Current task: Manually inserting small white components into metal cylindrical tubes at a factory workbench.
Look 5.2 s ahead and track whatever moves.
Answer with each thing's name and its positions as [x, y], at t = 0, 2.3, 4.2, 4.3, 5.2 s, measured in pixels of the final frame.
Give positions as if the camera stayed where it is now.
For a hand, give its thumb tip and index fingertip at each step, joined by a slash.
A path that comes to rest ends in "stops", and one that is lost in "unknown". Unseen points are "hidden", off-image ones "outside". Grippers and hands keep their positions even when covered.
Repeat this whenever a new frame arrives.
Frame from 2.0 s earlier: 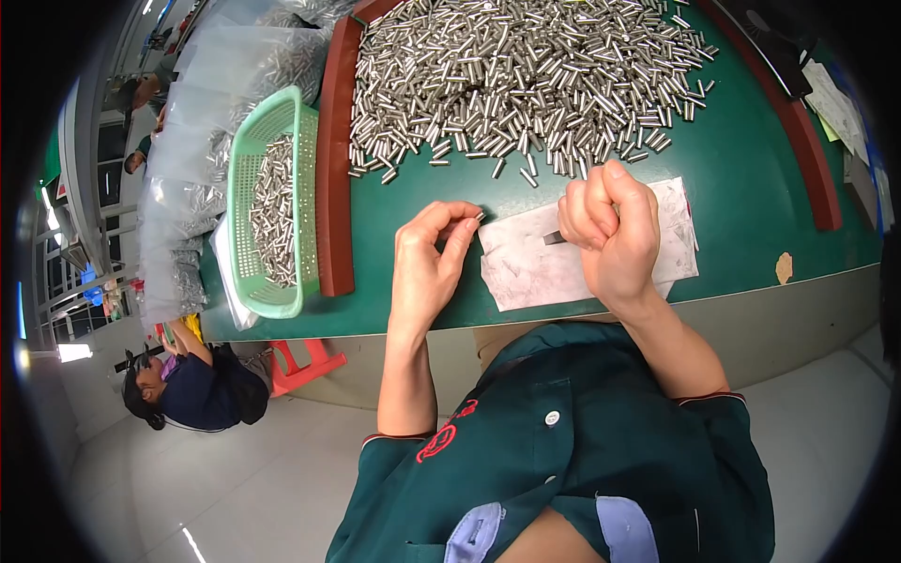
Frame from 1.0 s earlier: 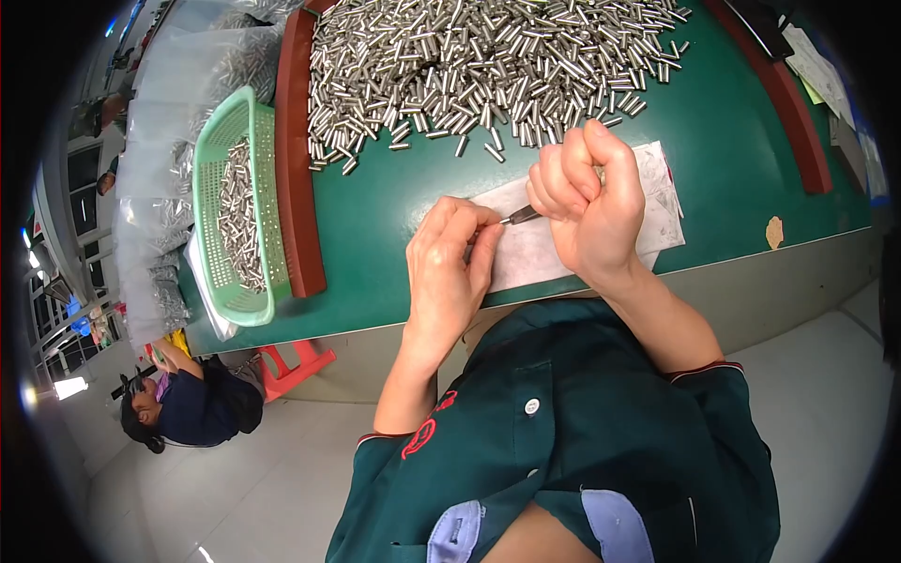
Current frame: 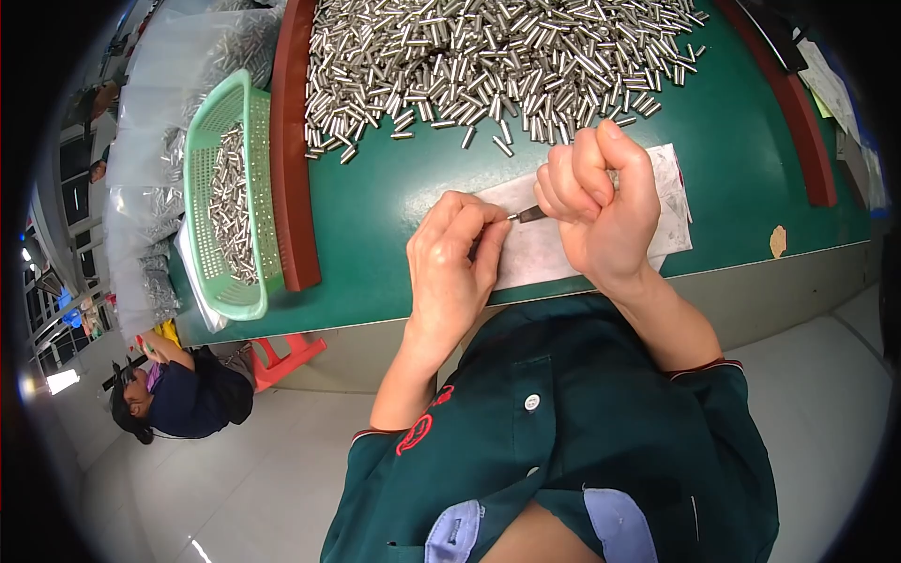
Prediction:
small metal tube: [511, 217] [442, 203] [433, 203] [438, 204] [510, 225]
left hand: [495, 223]/[489, 220] [429, 196]/[450, 191] [424, 206]/[438, 192] [431, 207]/[444, 196] [500, 236]/[487, 235]

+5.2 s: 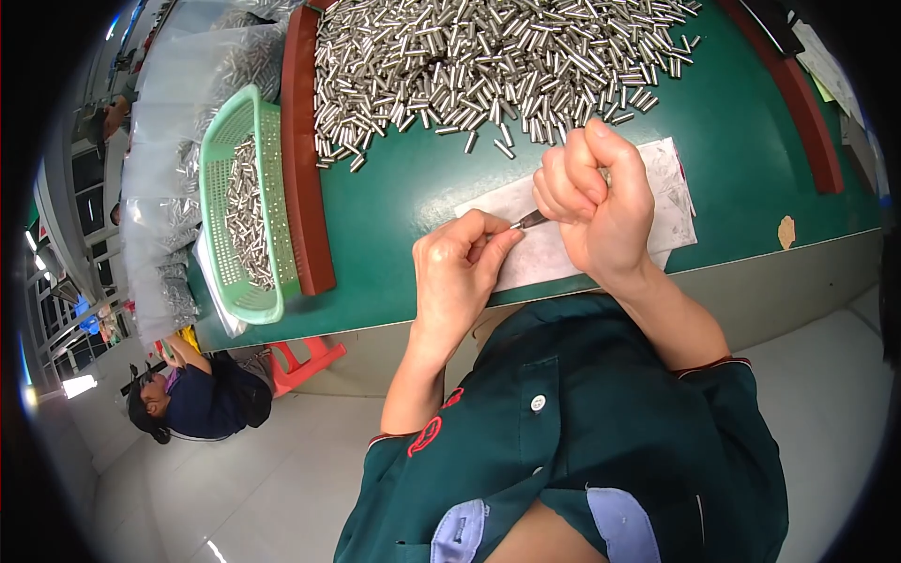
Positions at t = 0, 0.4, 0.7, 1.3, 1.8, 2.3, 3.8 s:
small metal tube: [515, 225] [511, 223] [444, 207] hidden hidden hidden hidden
small metal tube: [358, 163] [358, 163] [358, 163] [362, 164] [513, 227] stops
left hand: [507, 236]/[493, 236] [506, 234]/[493, 232] [429, 207]/[447, 202] [360, 174]/[352, 177] [506, 236]/[494, 239] stops
right hand: [589, 123]/[600, 192] [562, 129]/[582, 198] unknown

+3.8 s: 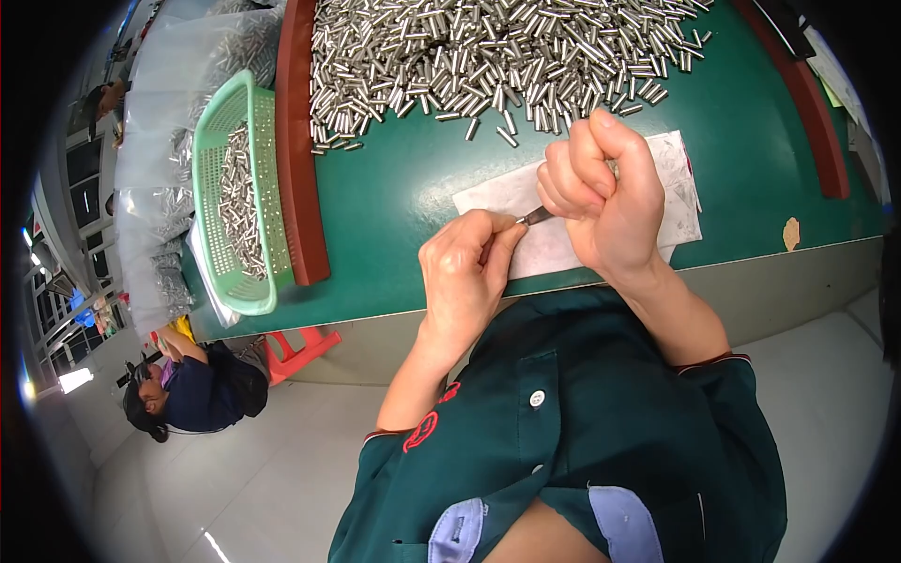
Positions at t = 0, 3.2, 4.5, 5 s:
small metal tube: [472, 128] [522, 220] stops
left hand: [512, 231]/[499, 235] [508, 210]/[500, 210] [510, 232]/[497, 238] [510, 232]/[500, 237]
right hand: [593, 115]/[610, 188] [583, 117]/[596, 195] [573, 127]/[590, 201] [596, 120]/[611, 190]

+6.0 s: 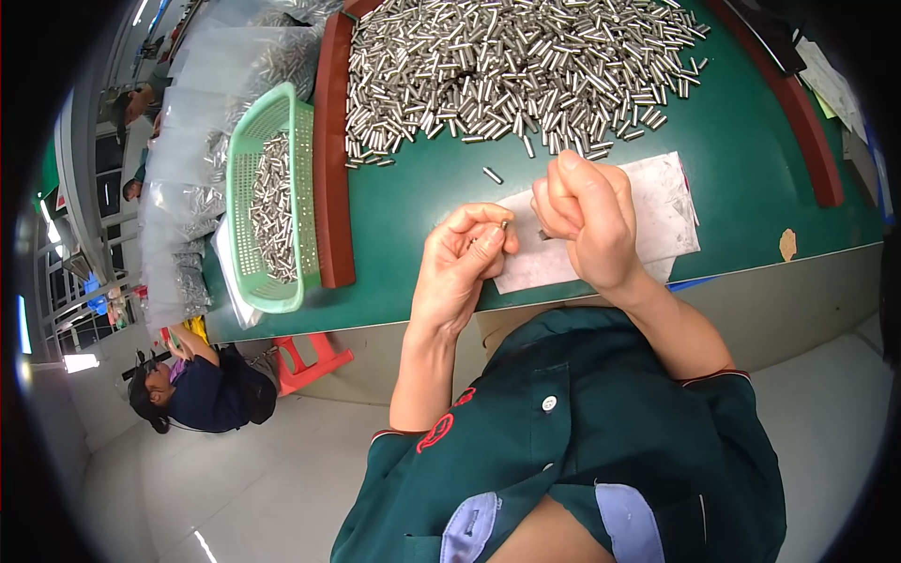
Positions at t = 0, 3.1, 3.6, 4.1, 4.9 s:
small metal tube: [493, 175] [485, 205] [460, 193] [448, 189] hidden
left hand: [496, 231]/[501, 222] [473, 202]/[485, 197] [443, 188]/[468, 181] [426, 178]/[456, 178] [470, 201]/[466, 204]

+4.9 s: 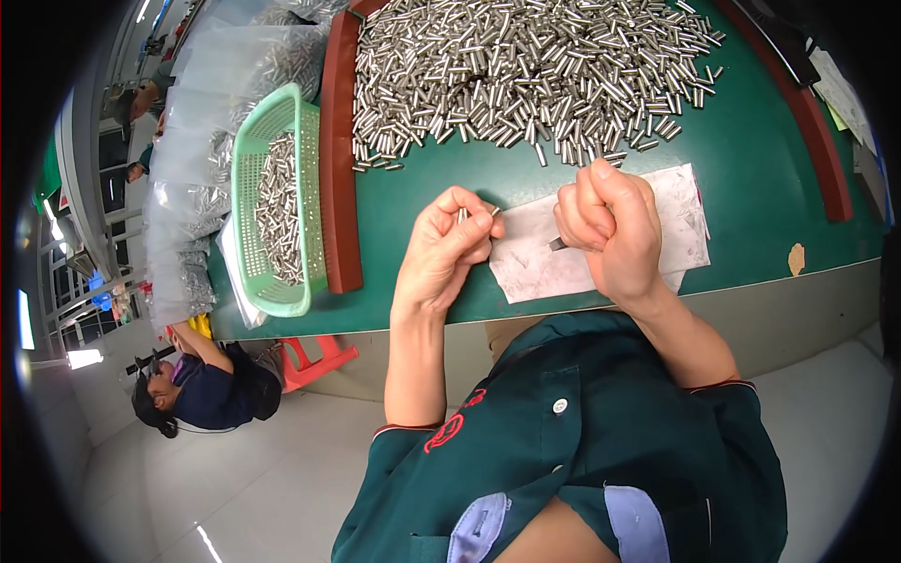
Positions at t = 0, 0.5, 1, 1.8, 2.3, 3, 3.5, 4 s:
left hand: [482, 212]/[478, 214] [488, 216]/[498, 211] [482, 215]/[495, 214] [532, 258]/[518, 262] [531, 257]/[519, 262] [533, 256]/[520, 261] [475, 213]/[488, 229] [448, 154]/[437, 159]

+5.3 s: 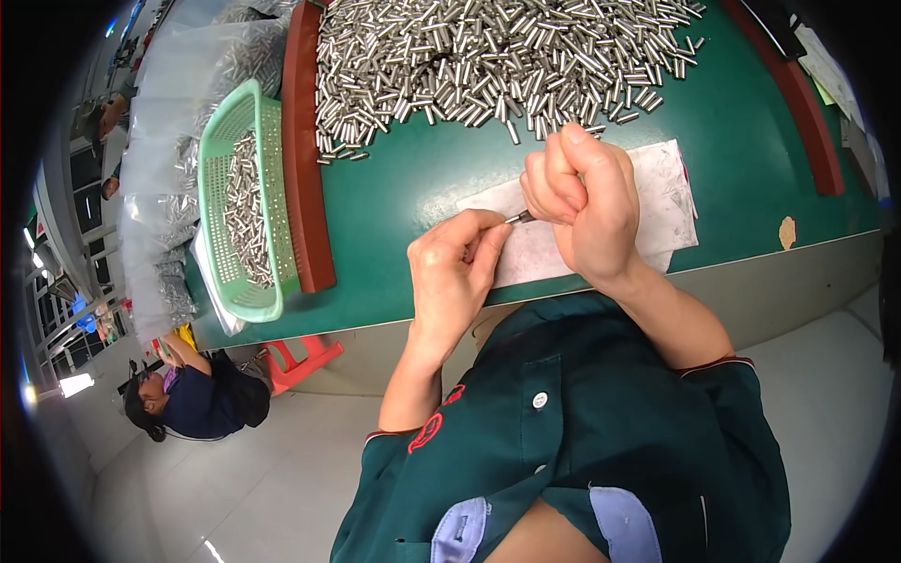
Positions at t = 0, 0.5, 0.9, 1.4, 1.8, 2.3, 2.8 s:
small metal tube: [512, 220] [475, 210] [466, 207] [455, 209] [464, 214] hidden hidden
left hand: [498, 229]/[490, 228] [459, 206]/[484, 193] [447, 200]/[485, 191] [448, 214]/[469, 193] [463, 221]/[476, 197] [418, 223]/[439, 221] [226, 233]/[230, 218]

